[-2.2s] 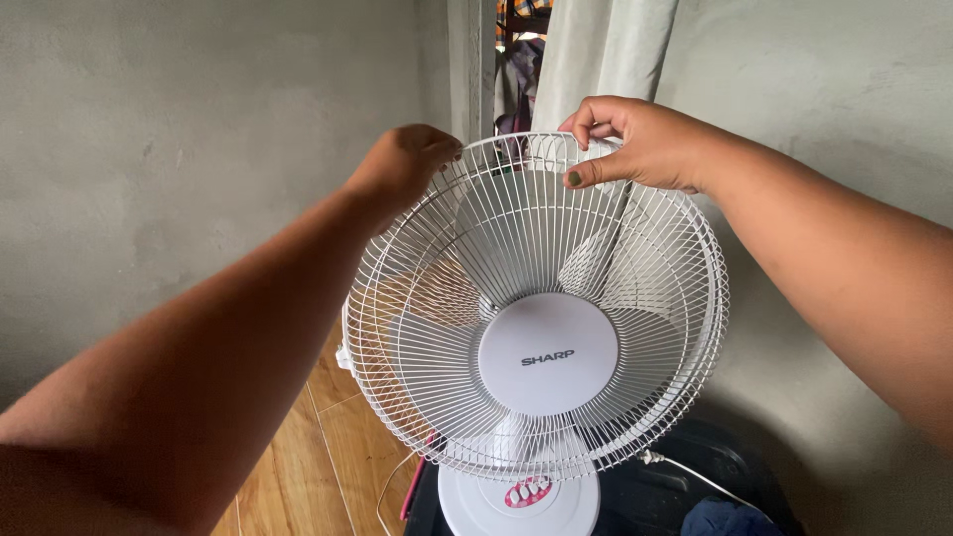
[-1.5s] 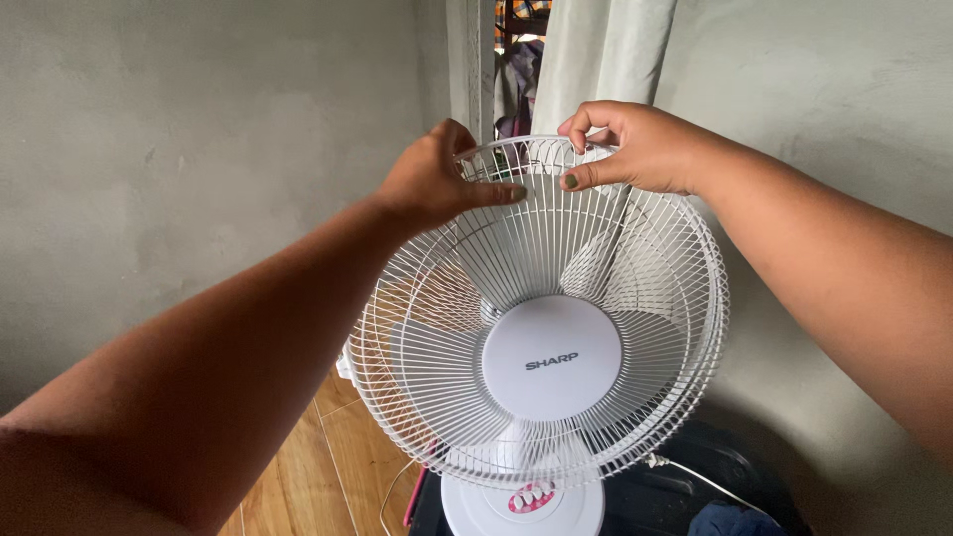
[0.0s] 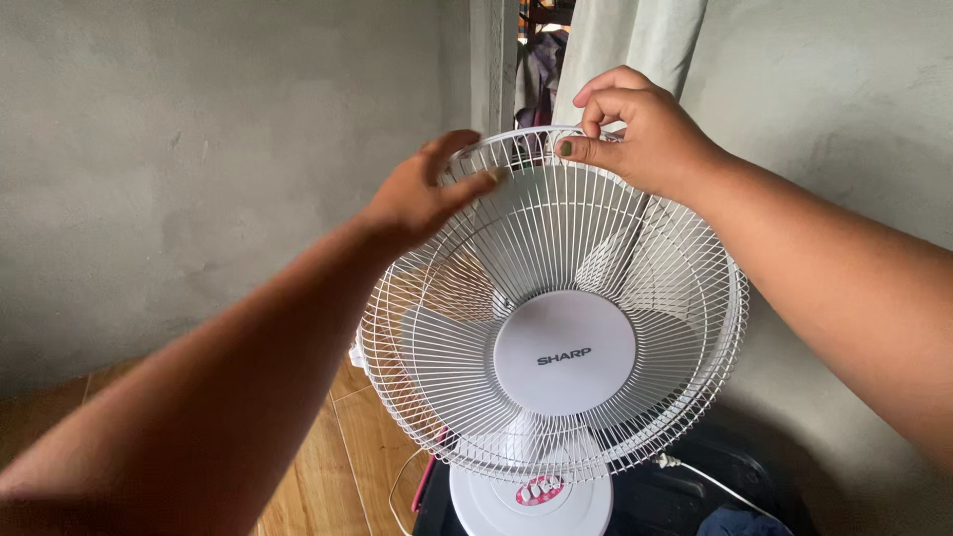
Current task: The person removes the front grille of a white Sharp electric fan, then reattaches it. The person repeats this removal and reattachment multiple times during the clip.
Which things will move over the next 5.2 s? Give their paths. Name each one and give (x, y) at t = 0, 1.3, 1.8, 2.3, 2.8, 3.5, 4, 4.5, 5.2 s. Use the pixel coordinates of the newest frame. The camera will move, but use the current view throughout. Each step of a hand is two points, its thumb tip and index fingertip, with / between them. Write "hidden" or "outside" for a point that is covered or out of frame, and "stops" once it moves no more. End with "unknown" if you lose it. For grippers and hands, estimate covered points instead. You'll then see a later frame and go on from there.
white wire front fan grille with Sharp badge: (563, 344) (569, 340) (561, 336) (554, 335) (546, 332) (537, 327) (530, 324) stops
white plastic grille retaining ring: (549, 298) (555, 292) (554, 291) (549, 290) (544, 289) (536, 278) (530, 271) stops
left hand: (497, 181)/(471, 142) (363, 360)/(386, 354) (374, 394)/(428, 410) (379, 401)/(416, 412) (398, 396)/(417, 398) (430, 428)/(434, 424) (423, 427)/(438, 426) (413, 419)/(425, 409) (412, 415)/(439, 410)
right hand: (561, 154)/(595, 143) (551, 144)/(591, 136) (549, 144)/(587, 133) (553, 142)/(571, 90) (557, 156)/(550, 130) (567, 187)/(547, 122) (566, 180)/(547, 117) stops

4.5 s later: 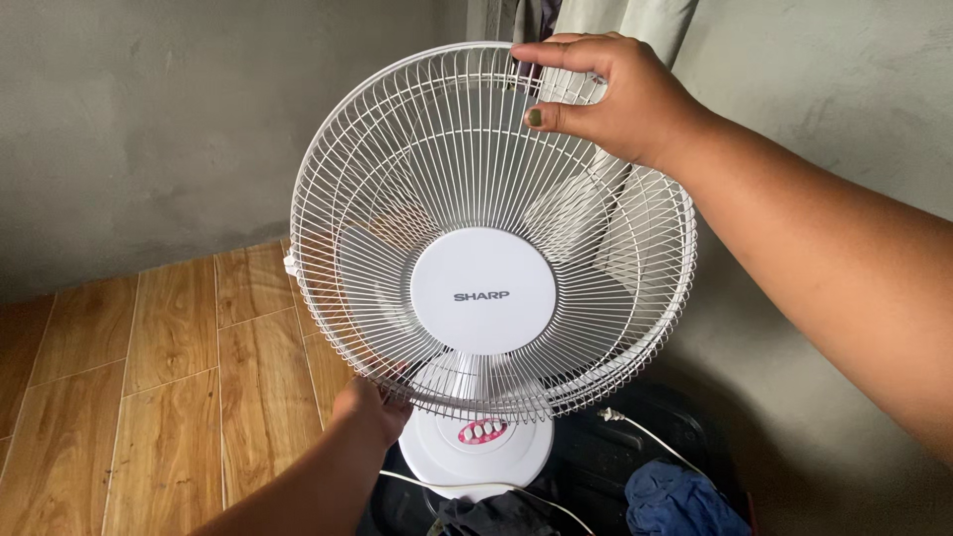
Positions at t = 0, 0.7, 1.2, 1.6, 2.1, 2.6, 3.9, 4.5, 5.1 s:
white wire front fan grille with Sharp badge: (482, 284) (482, 285) (481, 285) (493, 289) (489, 291) (499, 288) stops
white plastic grille retaining ring: (490, 228) (490, 229) (494, 234) (498, 238) (496, 238) (506, 240) (499, 241) (491, 236) (494, 231)
left hand: (370, 372)/(384, 362) (366, 368)/(397, 365) (341, 348)/(387, 356) (337, 351)/(387, 358) (338, 351)/(390, 358) (343, 350)/(393, 358) (336, 353)/(393, 369) (338, 336)/(392, 361) (340, 334)/(397, 364)
right hand: (527, 129)/(515, 55) (524, 124)/(512, 47) (523, 80)/(526, 33) (540, 53)/(539, 62) (516, 90)/(516, 63) (507, 108)/(517, 59) (509, 127)/(518, 59) (516, 128)/(543, 61) (514, 132)/(536, 56)

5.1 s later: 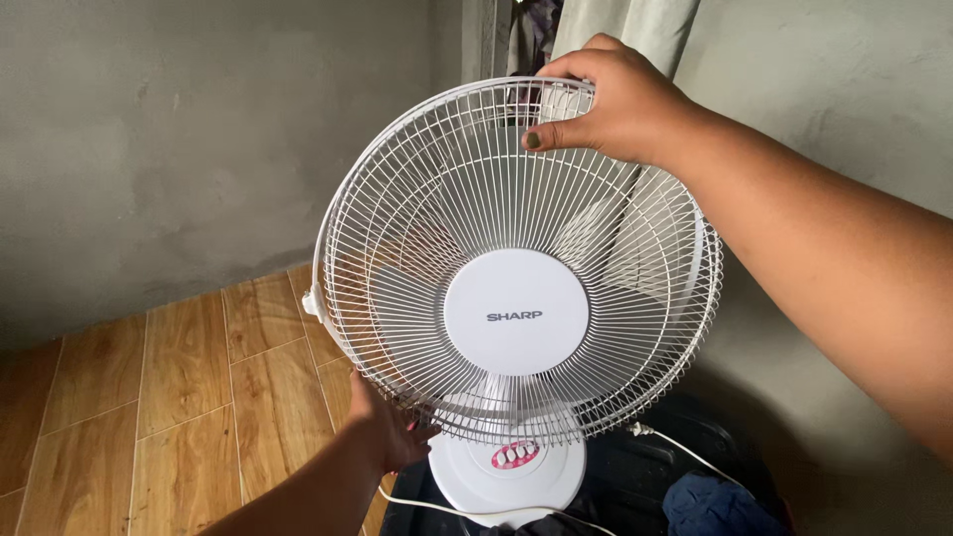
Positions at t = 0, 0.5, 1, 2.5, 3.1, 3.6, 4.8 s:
white wire front fan grille with Sharp badge: (515, 305) (515, 306) (519, 316) (613, 413) (659, 446) (748, 492) (663, 475)
white plastic grille retaining ring: (509, 249) (503, 243) (500, 252) (594, 367) (660, 427) (650, 370) (804, 285)
left hand: (359, 359)/(415, 385) (363, 358)/(413, 376) (364, 371)/(406, 379) (530, 313)/(510, 291) (705, 341)/(693, 366) (706, 257)/(713, 292) (764, 172)/(717, 211)
right hand: (530, 155)/(545, 80) (530, 155)/(539, 77) (535, 161)/(543, 96) (593, 307)/(584, 294) (726, 319)/(752, 319) (892, 482)/(860, 476) (852, 375)/(899, 358)

